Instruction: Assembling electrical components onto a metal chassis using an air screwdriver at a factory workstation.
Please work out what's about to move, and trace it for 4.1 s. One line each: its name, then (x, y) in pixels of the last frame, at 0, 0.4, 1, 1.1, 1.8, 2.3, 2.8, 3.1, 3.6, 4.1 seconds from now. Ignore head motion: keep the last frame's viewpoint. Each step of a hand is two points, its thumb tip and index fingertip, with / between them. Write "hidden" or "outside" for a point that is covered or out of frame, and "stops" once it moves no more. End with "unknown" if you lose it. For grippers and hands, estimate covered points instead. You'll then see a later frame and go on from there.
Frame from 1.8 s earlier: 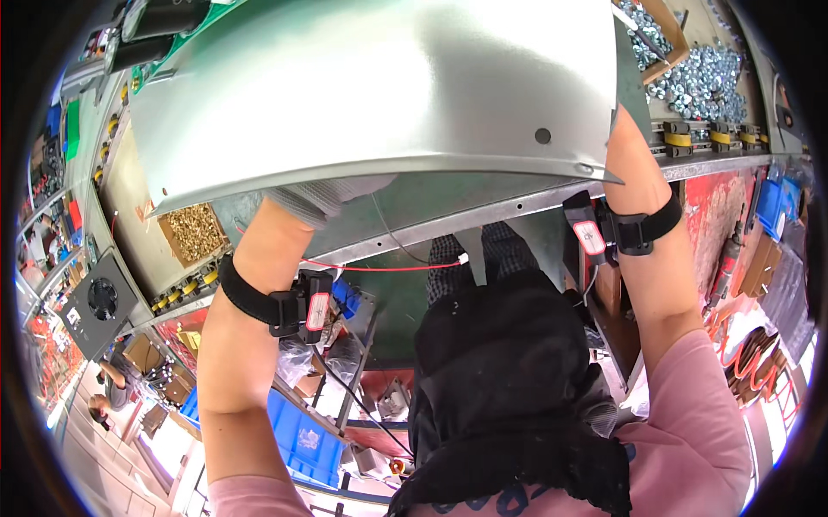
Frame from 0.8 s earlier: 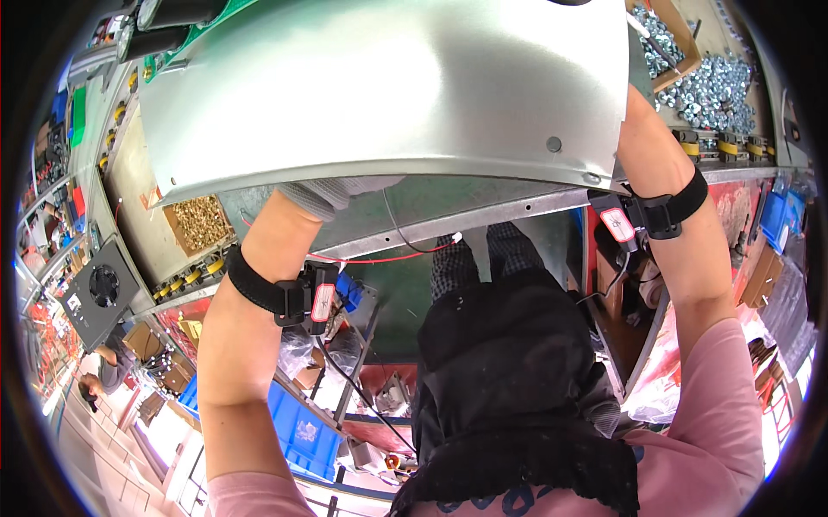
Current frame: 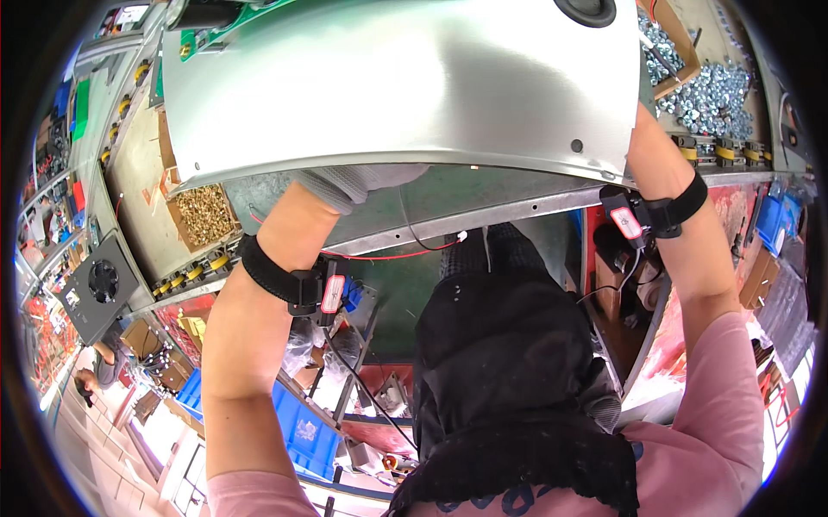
metal chassis with electrical components: (408, 78) (399, 54) outside outside outside (281, 55) (264, 105) (269, 108) (269, 100) hidden
left hand: (434, 138)/(437, 111) (437, 136)/(440, 113) (377, 169)/(397, 142) (374, 143)/(370, 106) (369, 174)/(353, 142) (345, 217)/(337, 189) (298, 261)/(293, 235) stops

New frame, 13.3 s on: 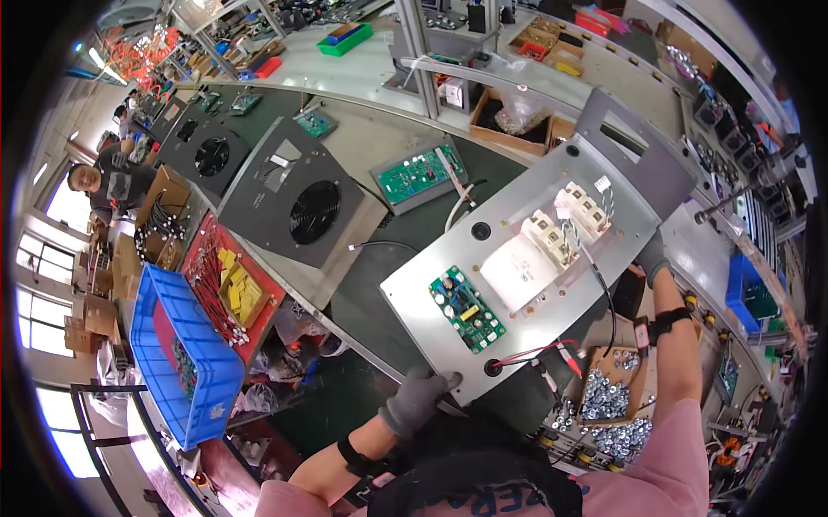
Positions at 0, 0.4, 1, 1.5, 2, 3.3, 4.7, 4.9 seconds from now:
metal chassis with electrical components: (530, 265) (504, 280) (538, 313) (569, 336) (576, 327) stops
red air screwdriver: hidden hidden hidden hidden outside (705, 509) (697, 425) (697, 434)
thin red wire: hidden (389, 152) (389, 152) hidden hidden hidden (537, 241) (536, 235)
white cable with red end: (564, 355) (564, 355) (564, 355) (564, 355) hidden (648, 297) (640, 325) (640, 325)
white cable with black end: (546, 377) (546, 377) (546, 377) (546, 377) (546, 377) (643, 251) (635, 261) (635, 261)
left hand: (454, 373)/(462, 362) (366, 194)/(364, 211) (462, 190)/(460, 222) (363, 290)/(368, 274) (352, 261)/(361, 257) (593, 306)/(612, 307) (530, 244)/(513, 249) (518, 255)/(503, 249)
right hand: (631, 227)/(628, 219) (644, 290)/(646, 286) (667, 350)/(672, 354) (658, 431)/(669, 422) (567, 509)/(569, 510) (682, 515)/(716, 510) (677, 447)/(718, 407) (684, 448)/(725, 418)

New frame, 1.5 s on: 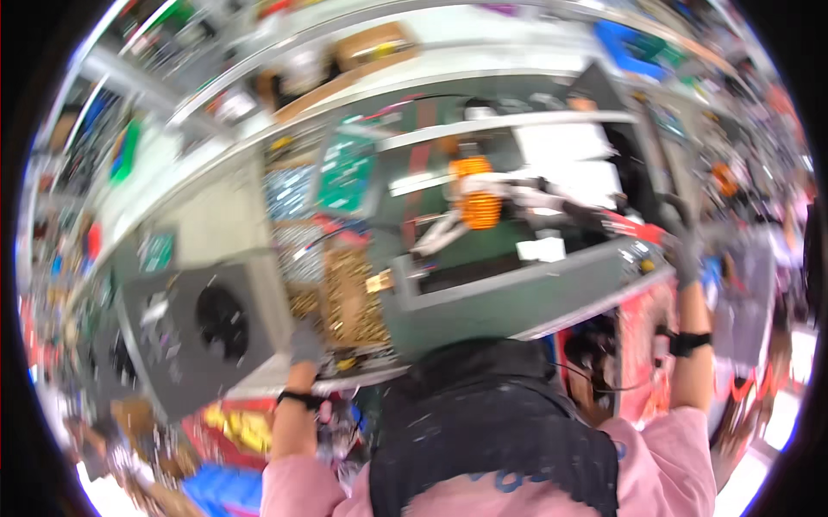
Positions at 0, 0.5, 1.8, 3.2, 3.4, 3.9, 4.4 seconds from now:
red air screwdriver: hidden (662, 335) (768, 252) (741, 219) (741, 222) (718, 204) (685, 181)
thin red wire: hidden hidden hidden (414, 159) (408, 156) (470, 166) (450, 187)
white cable with red end: (582, 213) hidden (542, 117) (584, 150) stops
white cable with black end: (465, 206) (465, 206) (538, 80) (537, 97) stops
left hand: (322, 333)/(311, 317) (291, 321)/(293, 310) (522, 170)/(539, 154) (410, 167)/(399, 186) (409, 187)/(390, 194) (493, 180)/(502, 185) (469, 195)/(473, 199)
right hand: (662, 213)/(663, 198) (643, 323)/(645, 321) (755, 271)/(774, 243) (735, 250)/(744, 185) (737, 242)/(750, 187) (712, 219)/(716, 170) (662, 182)/(664, 143)

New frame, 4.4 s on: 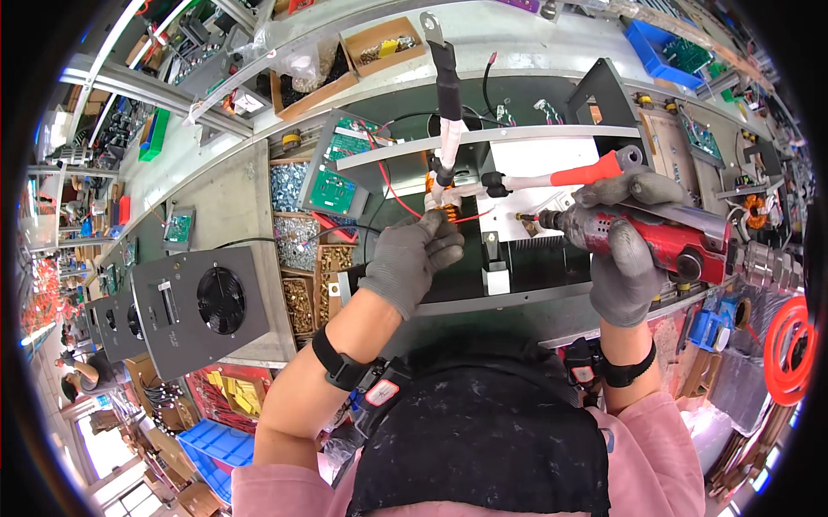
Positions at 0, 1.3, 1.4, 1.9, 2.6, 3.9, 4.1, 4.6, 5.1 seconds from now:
red air screwdriver: (653, 240) (563, 216) (561, 227) (546, 194) (561, 457) (181, 511) stops
left hand: (434, 213)/(444, 216) (435, 209)/(445, 215) (434, 210)/(445, 215) (436, 209)/(446, 213) (418, 262)/(442, 261) (212, 437)/(217, 421) (212, 436)/(215, 423) stops
right hand: (620, 237)/(640, 183) (497, 213)/(498, 181) (498, 223)/(495, 196) (494, 185)/(513, 162) (543, 409)/(590, 340) (195, 503)/(171, 489) (192, 502)/(170, 492) (191, 493)/(169, 490) (198, 496)/(176, 495)

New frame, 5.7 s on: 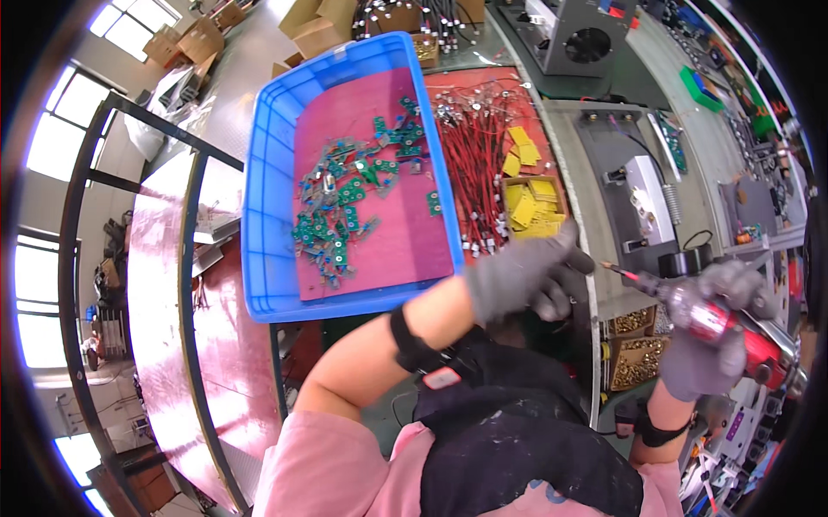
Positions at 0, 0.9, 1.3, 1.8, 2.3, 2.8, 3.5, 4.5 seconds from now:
red air screwdriver: (718, 326) (746, 425) outside outside outside outside outside outside
small green circuit board with lead: hidden hidden (673, 374) (671, 496) (675, 493) (672, 489) hidden hidden
left hand: (571, 226)/(577, 268) (397, 127)/(403, 125) (672, 391)/(673, 375) (668, 502)/(669, 497) (677, 491)/(678, 493) (673, 488)/(675, 488) (668, 490)/(670, 488) (664, 501)/(670, 496)
right hand: (730, 343)/(757, 299) (753, 429)/(764, 409) unknown

